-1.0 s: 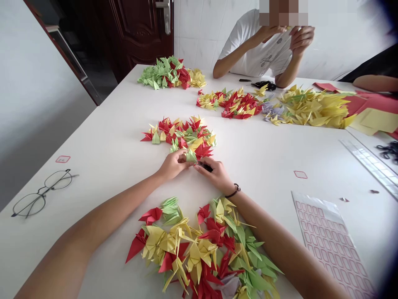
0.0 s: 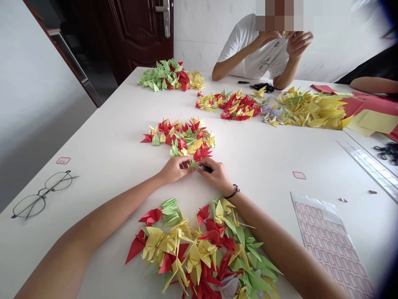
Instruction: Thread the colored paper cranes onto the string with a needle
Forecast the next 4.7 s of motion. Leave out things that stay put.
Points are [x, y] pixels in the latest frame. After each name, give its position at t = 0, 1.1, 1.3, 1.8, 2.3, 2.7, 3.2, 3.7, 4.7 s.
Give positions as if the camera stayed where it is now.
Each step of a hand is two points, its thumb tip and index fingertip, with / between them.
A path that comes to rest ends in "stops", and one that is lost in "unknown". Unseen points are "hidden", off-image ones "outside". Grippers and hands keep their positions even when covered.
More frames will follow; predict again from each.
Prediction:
green paper crane: [193, 164] [185, 154] [185, 155] [186, 155] [190, 154] [193, 157] stops
left hand: [196, 171]/[194, 168] [190, 161]/[189, 156] [191, 161]/[189, 158] [192, 163]/[189, 158] [193, 163]/[189, 160] [195, 165]/[189, 162] [194, 164]/[189, 162] [195, 165]/[190, 162] [192, 166]/[186, 165]

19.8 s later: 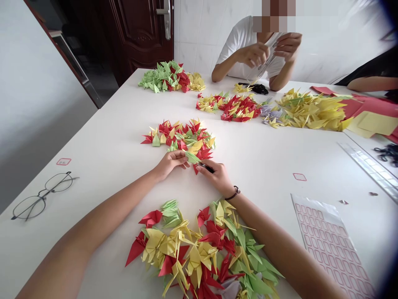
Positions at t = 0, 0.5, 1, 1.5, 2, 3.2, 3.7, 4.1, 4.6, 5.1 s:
green paper crane: [192, 158] [191, 157] [194, 161] [195, 161] [195, 161] [189, 157] [184, 157] [186, 156] [184, 157] [182, 154]
left hand: [189, 159]/[189, 159] [189, 156]/[187, 155] [191, 159]/[191, 157] [194, 162]/[192, 161] [194, 163]/[193, 161] [185, 155]/[183, 154] [190, 157]/[187, 152] [191, 159]/[188, 157] [190, 159]/[188, 157] [186, 157]/[183, 145]

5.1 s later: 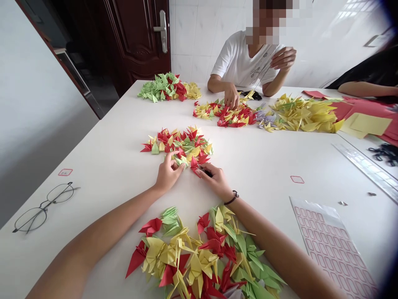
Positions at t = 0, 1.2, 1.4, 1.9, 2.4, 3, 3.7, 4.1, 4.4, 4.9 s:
green paper crane: [180, 161] [182, 177] stops
red and green paper crane bunch: [137, 257] [137, 257] [137, 257] [151, 252] [149, 249] [142, 240] [124, 226] [120, 224] [134, 237] [138, 240]
large pile of mixed-color paper cranes: [205, 256] [205, 256] [205, 256] [212, 258] [216, 266] stops
left hand: [184, 164]/[181, 152] [140, 221]/[157, 200] [129, 298]/[150, 215] [168, 278]/[162, 224] [161, 262]/[157, 215] [156, 243]/[158, 228] [129, 213]/[130, 212] [110, 211]/[128, 210] [144, 241]/[143, 234] [150, 248]/[150, 231]

